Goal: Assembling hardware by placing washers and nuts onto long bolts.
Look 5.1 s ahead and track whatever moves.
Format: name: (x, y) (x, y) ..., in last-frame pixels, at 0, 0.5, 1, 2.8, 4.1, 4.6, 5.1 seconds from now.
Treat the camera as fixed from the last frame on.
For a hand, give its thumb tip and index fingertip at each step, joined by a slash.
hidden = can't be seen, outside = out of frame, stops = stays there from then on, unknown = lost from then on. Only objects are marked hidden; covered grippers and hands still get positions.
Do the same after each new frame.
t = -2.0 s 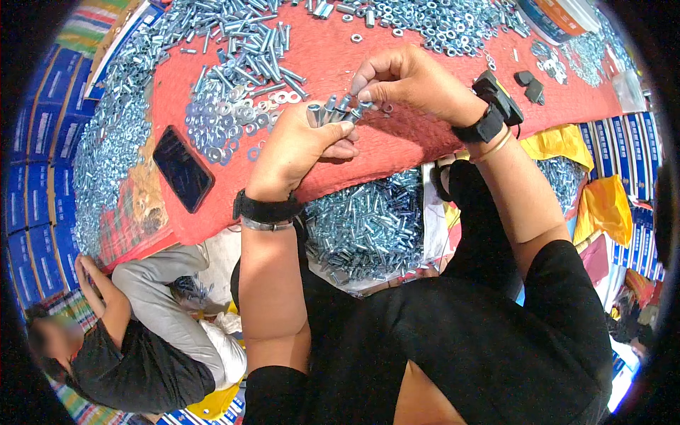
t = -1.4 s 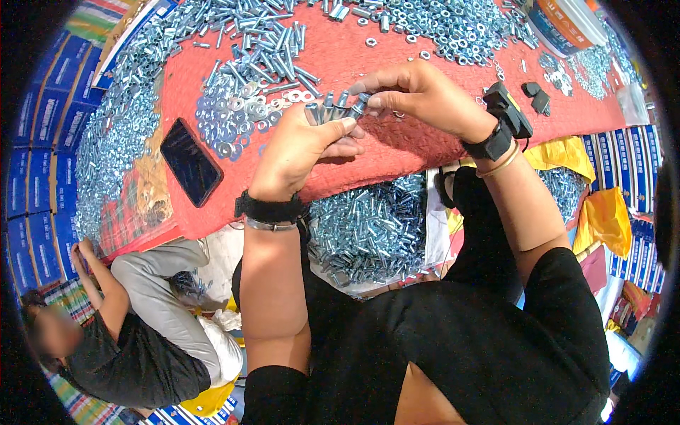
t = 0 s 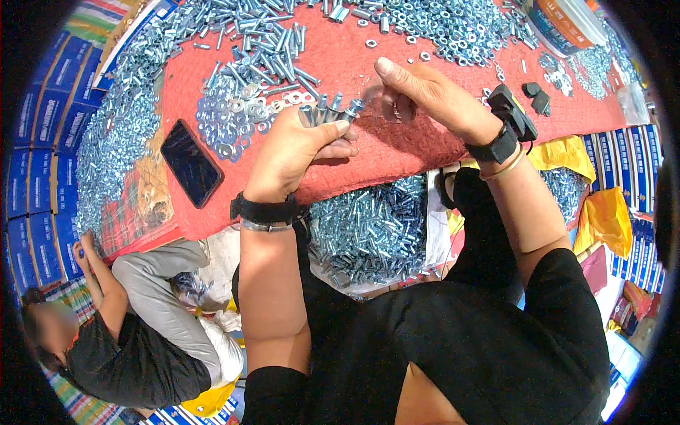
bunch of steel bolts: (328, 113) (328, 115) (351, 126) (342, 116) (325, 108) stops
steel hex nut: (357, 105) (356, 109) (371, 120) hidden hidden hidden hidden
left hand: (343, 123)/(348, 123) (343, 124)/(348, 128) (371, 145)/(378, 138) (359, 127)/(362, 124) (343, 105)/(348, 111) (342, 107)/(346, 113) (346, 115)/(349, 121)
right hand: (382, 71)/(373, 108) (382, 68)/(385, 122) (374, 51)/(370, 45) (376, 108)/(369, 94) (353, 85)/(365, 94) (377, 59)/(365, 91) (384, 58)/(367, 96)

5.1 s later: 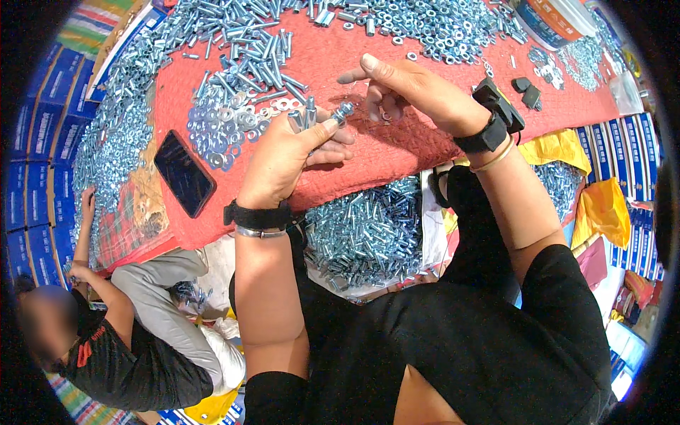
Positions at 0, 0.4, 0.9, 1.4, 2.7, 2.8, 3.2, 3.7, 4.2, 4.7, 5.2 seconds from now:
bunch of steel bolts: (313, 118) (314, 120) (311, 120) (317, 131) (330, 122) (332, 123) (331, 123) (319, 119) (242, 130) (230, 136) (239, 137)
steel hex nut: (345, 109) (347, 115) (344, 114) (348, 128) hidden hidden hidden hidden hidden hidden hidden
steel hex nut: hidden hidden hidden hidden (366, 101) (360, 102) (352, 106) (352, 101) hidden hidden hidden
left hand: (334, 120)/(337, 126) (334, 122)/(341, 127) (334, 122)/(338, 128) (340, 136)/(343, 137) (353, 133)/(358, 133) (355, 135)/(360, 135) (356, 129)/(361, 134) (342, 115)/(354, 122) (256, 107)/(272, 106) (235, 116)/(255, 108) (248, 117)/(263, 109)
right hand: (368, 62)/(354, 99) (367, 77)/(356, 116) (376, 64)/(360, 108) (379, 74)/(389, 110) (374, 110)/(366, 102) (370, 110)/(361, 103) (360, 113)/(352, 105) (359, 105)/(349, 102) (343, 99)/(344, 88) (297, 104)/(290, 96) (305, 100)/(309, 91)

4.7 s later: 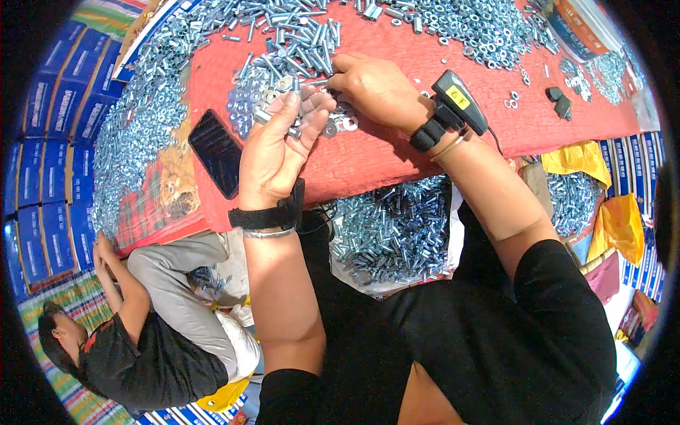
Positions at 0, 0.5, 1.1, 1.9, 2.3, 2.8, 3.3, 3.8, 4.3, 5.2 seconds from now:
bunch of steel bolts: (280, 117) (289, 119) (324, 112) (356, 113) (356, 118) (366, 114) (373, 108) (361, 94) (372, 103) (367, 96)
flat steel washer: hidden (343, 93) (345, 96) hidden hidden hidden (389, 106) (370, 94) (382, 104) (383, 98)
left hand: (287, 97)/(307, 92) (300, 100)/(315, 93) (343, 98)/(352, 94) (377, 125)/(384, 98) (377, 123)/(383, 101) (383, 119)/(386, 109) (387, 111)/(392, 129) (369, 96)/(375, 102) (382, 113)/(384, 120) (376, 97)/(379, 103)
right hand: (345, 93)/(338, 85) (355, 89)/(359, 81) (363, 93)/(360, 82) (362, 103)/(351, 96) (357, 113)/(347, 106) (357, 99)/(359, 97) (371, 92)/(377, 88) (419, 103)/(416, 92) (406, 93)/(401, 87) (398, 90)/(390, 83)

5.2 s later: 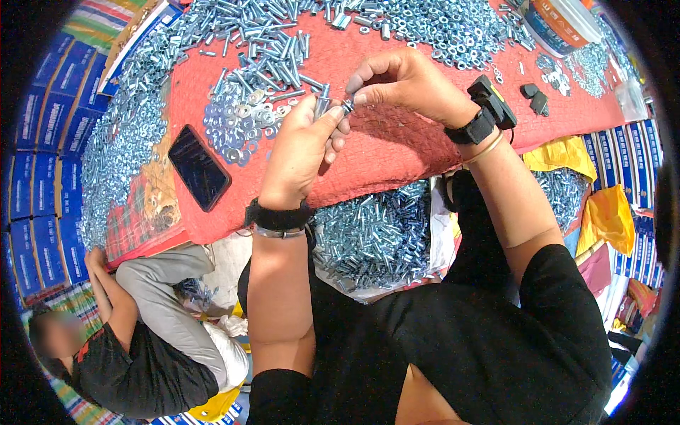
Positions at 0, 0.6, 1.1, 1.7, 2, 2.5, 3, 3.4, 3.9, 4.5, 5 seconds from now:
bunch of steel bolts: (329, 106) (344, 70) (327, 86) (291, 123) (308, 234) (403, 360) (399, 360) (397, 359) (405, 373) (342, 314) (337, 223)
steel hex nut: (352, 102) (365, 72) (352, 80) (324, 114) (349, 224) hidden hidden hidden hidden (384, 347) (368, 221)
left hand: (338, 107)/(342, 113) (346, 77)/(338, 76) (333, 91)/(325, 85) (303, 138)/(290, 132) (320, 250)/(295, 241) (405, 359)/(378, 352) (402, 359)/(377, 353) (397, 358)/(372, 352) (404, 374)/(385, 365) (356, 318)/(355, 318) (349, 231)/(350, 224)
right hand: (359, 99)/(352, 92) (376, 74)/(360, 65) (357, 84)/(345, 75) (330, 123)/(314, 104) (368, 234)/(344, 223) (456, 313)/(439, 292) (457, 304)/(449, 303) (447, 354)/(427, 327) (446, 354)/(440, 329) (449, 356)/(402, 316) (428, 226)/(389, 218)

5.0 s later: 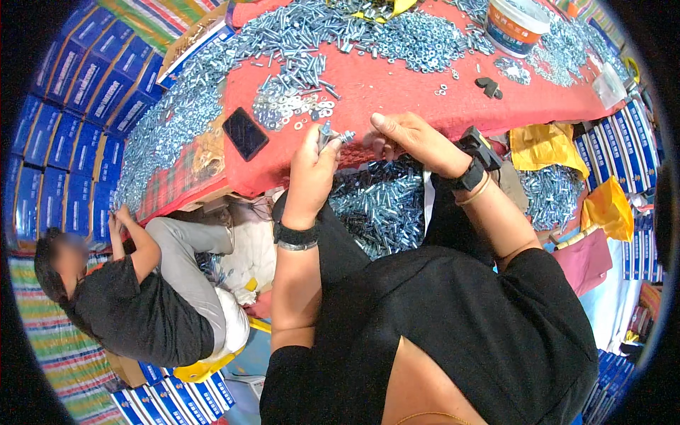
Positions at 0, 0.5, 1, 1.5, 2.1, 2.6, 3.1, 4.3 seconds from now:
bunch of steel bolts: (331, 136) (330, 118) (342, 111) (301, 103) (301, 102) (320, 99) (327, 94) (326, 89)
steel hex nut: (348, 136) (346, 119) hidden hidden hidden hidden hidden hidden
few long steel bolts: hidden hidden hidden (328, 93) (342, 85) (336, 86) (338, 82) hidden
left hand: (338, 140)/(339, 138) (337, 122)/(337, 122) (352, 116)/(356, 118) (302, 99)/(307, 98) (307, 98)/(312, 95) (324, 95)/(329, 93) (331, 90)/(335, 89) (330, 91)/(333, 90)
right hand: (375, 124)/(362, 139) (362, 92)/(353, 119) (348, 90)/(358, 89) (342, 91)/(345, 89) (349, 87)/(355, 86) (343, 88)/(348, 97) (339, 83)/(344, 91) (349, 61)/(345, 64)

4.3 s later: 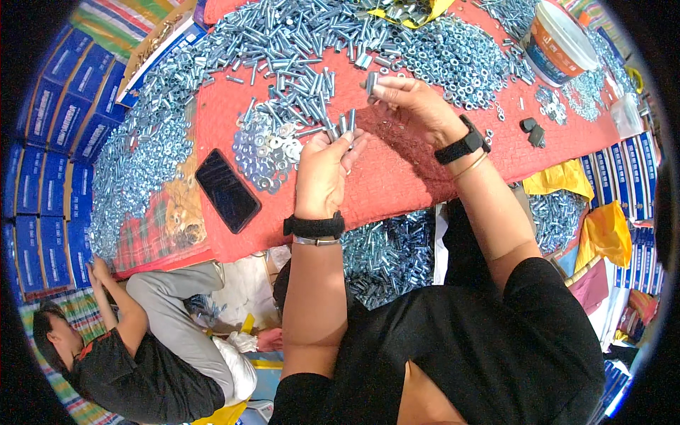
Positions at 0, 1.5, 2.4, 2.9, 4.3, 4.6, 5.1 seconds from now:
bunch of steel bolts: (340, 127) (337, 128) (344, 122) (326, 137) (345, 129) stops
steel sleeve: (372, 84) (355, 113) (345, 102) hidden (373, 119) (365, 117) hidden
left hand: (348, 132)/(351, 130) (346, 134)/(347, 131) (361, 135)/(360, 121) (346, 146)/(345, 126) (355, 136)/(357, 126) (351, 131)/(355, 126) (360, 136)/(360, 128)
right hand: (377, 89)/(368, 90) (368, 68)/(378, 60) (358, 117)/(350, 90) (353, 136)/(351, 113) (372, 107)/(366, 107) (369, 110)/(363, 107) (361, 123)/(351, 109)

